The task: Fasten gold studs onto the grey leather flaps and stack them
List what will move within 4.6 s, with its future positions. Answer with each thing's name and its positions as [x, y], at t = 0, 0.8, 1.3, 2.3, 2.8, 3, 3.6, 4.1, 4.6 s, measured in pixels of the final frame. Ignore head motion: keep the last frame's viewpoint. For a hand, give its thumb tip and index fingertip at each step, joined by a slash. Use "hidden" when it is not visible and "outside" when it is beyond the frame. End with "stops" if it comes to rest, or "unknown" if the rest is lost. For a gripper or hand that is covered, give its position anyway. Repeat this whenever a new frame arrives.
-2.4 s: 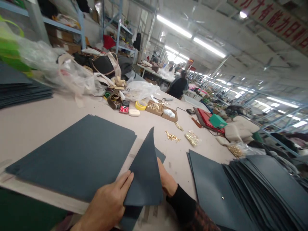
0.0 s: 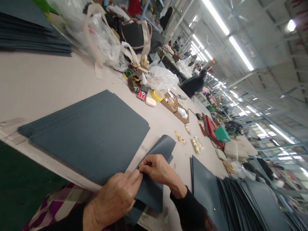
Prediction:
grey leather flap: [155, 178] [151, 170] [217, 199] [216, 202] stops
grey leather flap: [89, 135] [89, 135] [89, 135] [89, 135] [89, 135] [89, 135] [89, 135] [99, 165] [101, 187]
small gold stud: [140, 169] [137, 164] [212, 195] [220, 216] stops
small gold stud: hidden hidden hidden hidden hidden hidden [107, 173] [104, 177] [100, 182]
handful of gold studs: hidden hidden [146, 198] [131, 189] [122, 185] [120, 184] [94, 178] [28, 230] hidden
left hand: [130, 192]/[141, 179] [127, 184]/[143, 176] [148, 199]/[155, 177] [130, 192]/[135, 162] [119, 188]/[126, 158] [116, 188]/[124, 158] [98, 177]/[105, 152] [68, 205]/[77, 189] [78, 197]/[80, 208]
right hand: [142, 169]/[140, 171] [164, 165]/[171, 155] [243, 202]/[249, 191] [135, 193]/[128, 188] [125, 189]/[118, 184] [124, 187]/[117, 182] [110, 173]/[104, 171] [120, 165]/[114, 168] [99, 182]/[102, 182]

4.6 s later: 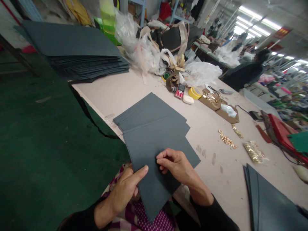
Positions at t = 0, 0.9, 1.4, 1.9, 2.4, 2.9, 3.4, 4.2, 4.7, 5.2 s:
grey leather flap: [158, 164] [195, 171] [195, 171] [196, 171] [199, 177] [199, 173] [198, 175] outside outside outside
small gold stud: [157, 160] hidden hidden hidden hidden hidden hidden outside outside outside
handful of gold studs: hidden hidden hidden hidden hidden hidden hidden [195, 193] [190, 192] [148, 176]
left hand: [146, 166]/[145, 174] [168, 178]/[185, 165] unknown
right hand: [157, 160]/[157, 161] [209, 155]/[207, 157] [229, 143]/[225, 143] [239, 143]/[234, 144] [191, 167]/[188, 168] [190, 166]/[187, 168] [187, 165]/[192, 166] outside [203, 201]/[193, 192] [171, 145]/[168, 146]

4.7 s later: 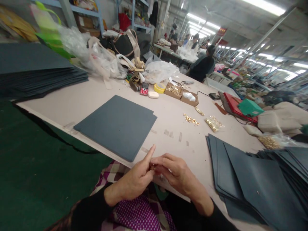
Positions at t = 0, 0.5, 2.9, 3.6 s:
grey leather flap: [118, 126] [118, 126] [163, 150] [164, 152]
handful of gold studs: [152, 167] [112, 167] hidden hidden
left hand: [153, 170]/[153, 145] [121, 163]/[126, 152] [137, 165]/[155, 148] [140, 163]/[153, 150]
right hand: [158, 168]/[149, 165] [131, 134]/[128, 136] [191, 122]/[189, 122] [188, 125]/[188, 127]

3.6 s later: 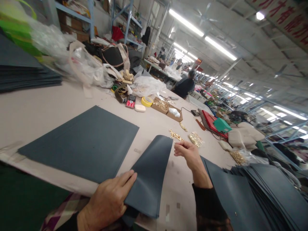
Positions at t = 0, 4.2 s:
grey leather flap: [149, 176] [234, 195]

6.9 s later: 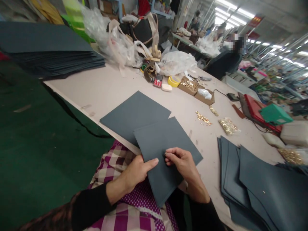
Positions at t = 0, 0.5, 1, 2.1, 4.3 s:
grey leather flap: [166, 154] [169, 157] [177, 148] [176, 151] [264, 179]
small gold stud: [166, 153] [163, 154] hidden hidden [267, 189]
left hand: [162, 159]/[162, 160] [161, 155]/[162, 155] [152, 155]/[167, 144] [153, 163]/[166, 149] [207, 165]/[203, 160]
right hand: [165, 153]/[165, 154] [162, 153]/[164, 153] [173, 138]/[175, 143] [195, 124]/[193, 124] outside

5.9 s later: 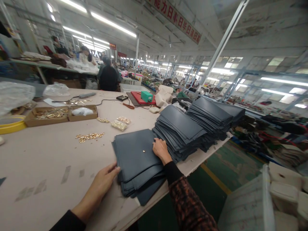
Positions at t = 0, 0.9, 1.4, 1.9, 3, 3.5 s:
grey leather flap: [2, 182] [2, 182] [2, 182] [2, 182] outside outside
left hand: [121, 165]/[121, 162] [64, 192]/[84, 176] unknown
right hand: [154, 142]/[154, 139] [80, 216]/[70, 218] outside unknown

